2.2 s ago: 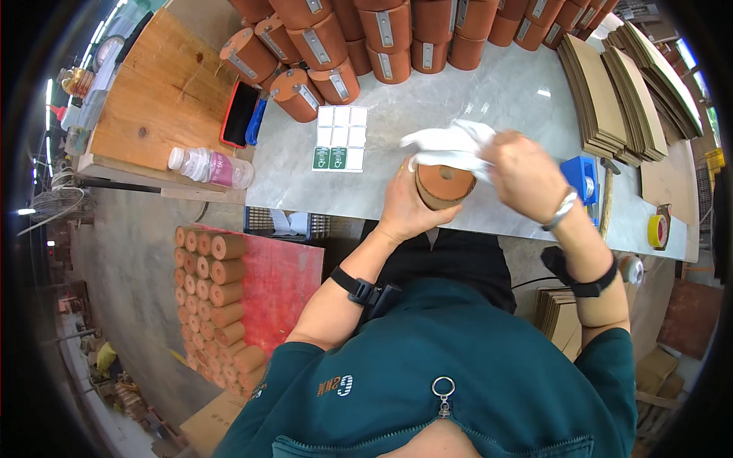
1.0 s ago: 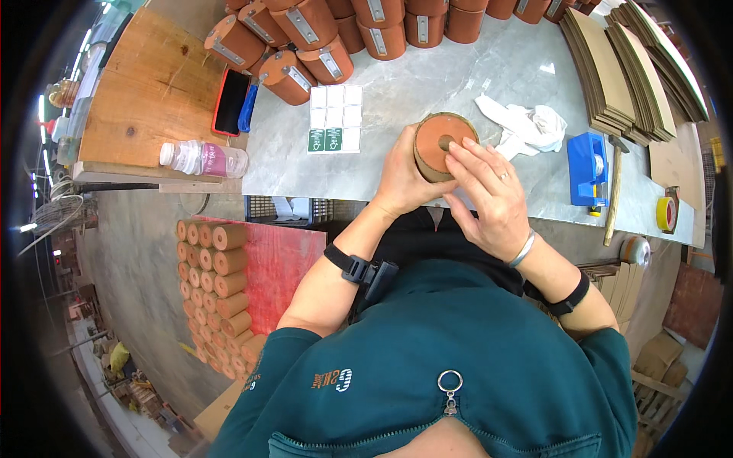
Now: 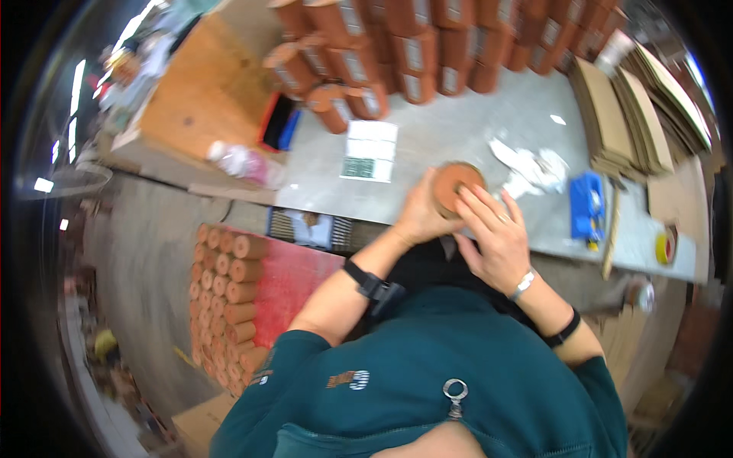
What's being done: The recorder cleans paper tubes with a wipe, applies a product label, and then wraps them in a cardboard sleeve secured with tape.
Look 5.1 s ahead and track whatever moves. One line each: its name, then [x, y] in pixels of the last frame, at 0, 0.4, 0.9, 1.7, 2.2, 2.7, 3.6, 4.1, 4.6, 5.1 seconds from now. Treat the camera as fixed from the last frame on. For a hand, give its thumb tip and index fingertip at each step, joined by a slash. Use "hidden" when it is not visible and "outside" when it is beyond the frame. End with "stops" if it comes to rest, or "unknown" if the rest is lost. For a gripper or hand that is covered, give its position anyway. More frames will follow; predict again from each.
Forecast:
brown tube in cardboard sleeve: [457, 190] [473, 218] [465, 235] [573, 214] [563, 223] [591, 200] [609, 193] [604, 193] [596, 200] [584, 202]
left hand: [470, 218]/[453, 172] [470, 229]/[477, 189] [463, 237]/[479, 235] [550, 238]/[541, 193] [518, 258]/[528, 197] [568, 225]/[567, 183] [601, 205]/[596, 178] [601, 205]/[598, 176] [588, 218]/[588, 182] [579, 224]/[575, 185]
right hand: [468, 237]/[464, 202] [517, 186]/[508, 171] [490, 245]/[491, 205] [536, 246]/[566, 204] [530, 257]/[558, 217] [602, 230]/[606, 226] [597, 241]/[590, 251] [589, 245]/[588, 253] [596, 211]/[600, 219] [580, 209]/[592, 222]

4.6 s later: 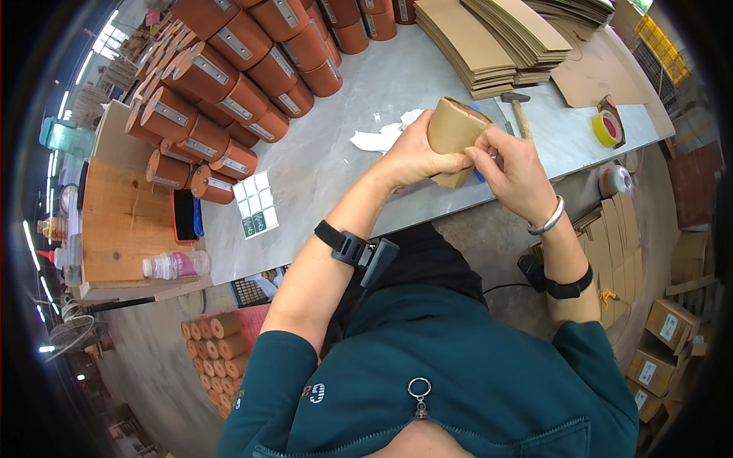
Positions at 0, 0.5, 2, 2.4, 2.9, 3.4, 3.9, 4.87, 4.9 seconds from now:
brown tube in cardboard sleeve: [457, 141] [444, 152] [279, 399] [273, 400] stops
white wiping cloth: [384, 135] [384, 135] [384, 135] [384, 135] [384, 135] [365, 169] [342, 216] [323, 247] [324, 243]
left hand: [471, 160]/[462, 119] [459, 173]/[447, 131] [276, 402]/[277, 387] [286, 405]/[281, 390] [270, 392]/[275, 382] [309, 265]/[296, 232] [286, 223]/[307, 205] [298, 236]/[290, 217] [291, 238]/[282, 220]
right hand: [473, 149]/[484, 154] [457, 156]/[483, 160] [338, 234]/[338, 223] [339, 231]/[339, 219] [389, 177]/[380, 152] [378, 166]/[379, 159] [396, 142]/[403, 153] [340, 218]/[338, 216] [345, 207]/[343, 207]

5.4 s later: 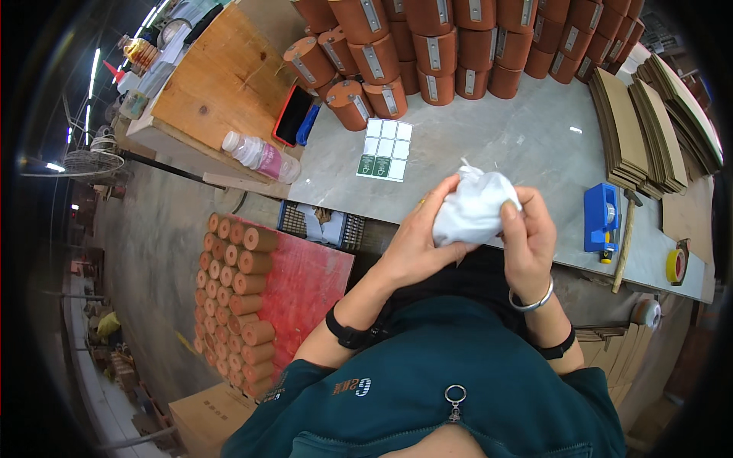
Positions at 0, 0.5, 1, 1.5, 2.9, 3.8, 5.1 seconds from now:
white wiping cloth: [474, 207] [468, 233] [464, 221] [461, 196] [448, 213] [506, 200] [502, 217]
plastic bottle with pink label: [262, 158] [262, 158] [262, 158] [262, 158] [262, 158] [263, 156] [453, 207]
left hand: [459, 233]/[456, 176] [461, 225]/[478, 195] [459, 214]/[459, 208] [478, 242]/[474, 202] [447, 200]/[453, 194] [280, 146]/[257, 154] [422, 242]/[435, 179]
right hand: [509, 203]/[499, 195] [494, 216]/[507, 158] [487, 193]/[501, 191] [476, 195]/[477, 181] [464, 209]/[464, 195] [528, 200]/[525, 193] [525, 213]/[510, 207]

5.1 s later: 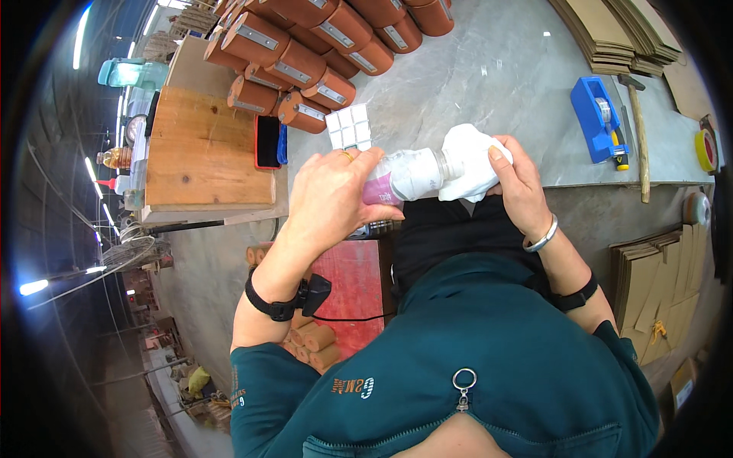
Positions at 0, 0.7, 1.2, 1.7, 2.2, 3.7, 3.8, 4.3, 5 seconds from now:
white wiping cloth: [471, 161] [470, 166] [446, 131] [475, 135] [501, 141] [532, 136] [537, 133] [430, 114] [416, 120]
plastic bottle with pink label: [395, 177] [391, 168] [379, 155] [254, 188] stops
brown tube with metal strips: [304, 112] [304, 112] [304, 112] [304, 112] [304, 112] [343, 161] [320, 151] [441, 143] [441, 146]
left hand: [392, 219]/[378, 155] [381, 212]/[370, 145] [405, 184]/[374, 148] [268, 175]/[257, 181] [294, 179]/[266, 194] [339, 162]/[325, 148] [322, 152]/[308, 141] [470, 160]/[433, 112] [469, 162]/[436, 115]
right hand: [494, 148]/[480, 147] [495, 149]/[482, 153] [479, 117]/[466, 110] [501, 115]/[495, 114] [525, 123]/[519, 121] [561, 130]/[554, 126] [563, 126]/[557, 121] [447, 122]/[430, 106] [428, 120]/[411, 96]

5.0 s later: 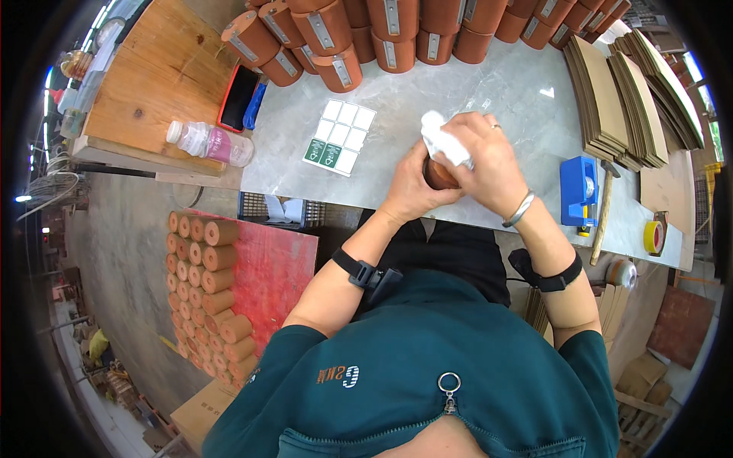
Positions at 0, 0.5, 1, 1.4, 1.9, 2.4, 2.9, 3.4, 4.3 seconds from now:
white wiping cloth: [444, 141] [509, 178] [523, 199] [518, 213] [506, 220] [500, 224] [497, 227] [429, 167] [522, 193]
brown tube with metal strips: [442, 169] [454, 162] [459, 160] [455, 161] [455, 160] [454, 159] [453, 158] [421, 144] [429, 161]
left hand: [464, 193]/[447, 138] [466, 192]/[448, 129] [464, 191]/[466, 138] [458, 193]/[444, 138] [455, 188]/[452, 152] [451, 188]/[454, 159] [461, 184]/[437, 134] [384, 128]/[444, 133] [382, 131]/[452, 147]
right hand: [455, 144]/[452, 117] [512, 187]/[506, 175] [518, 204]/[524, 194] [515, 215]/[522, 206] [502, 222]/[507, 212] [495, 228]/[500, 217] [493, 230]/[499, 219] [433, 191]/[431, 172] [510, 206]/[511, 186]

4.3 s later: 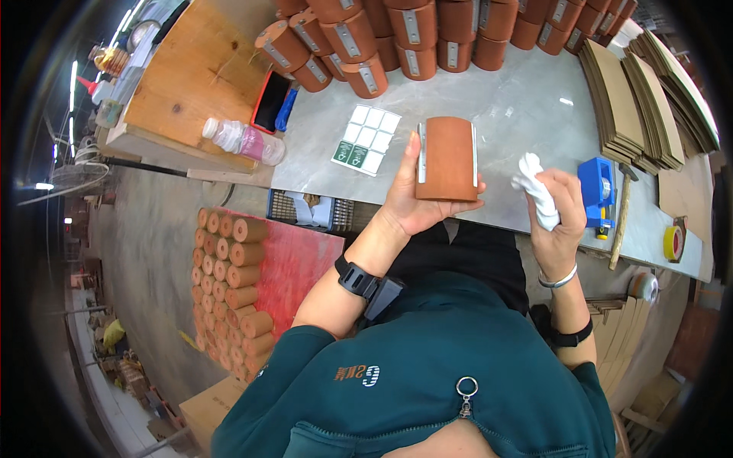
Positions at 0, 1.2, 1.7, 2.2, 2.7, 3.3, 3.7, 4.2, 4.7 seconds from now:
white wiping cloth: [536, 190] [569, 185] [564, 197] stops
brown tube with metal strips: [448, 159] [454, 181] [446, 176] [457, 172] [477, 178] [468, 167] [467, 155] [466, 146] [480, 152]
left hand: [405, 131]/[470, 148] [432, 143]/[463, 154] [422, 142]/[453, 150] [407, 148]/[440, 145] [421, 154]/[456, 156] [440, 147]/[470, 142] [443, 142]/[460, 132] [453, 138]/[447, 122] [372, 147]/[339, 128]
right hand: [525, 204]/[525, 182] [569, 192]/[576, 176] [563, 203]/[587, 183] [451, 206]/[481, 157] [467, 201]/[488, 167] [499, 176]/[488, 150] [499, 150]/[489, 141] [477, 144]/[479, 142] [481, 180]/[493, 143]

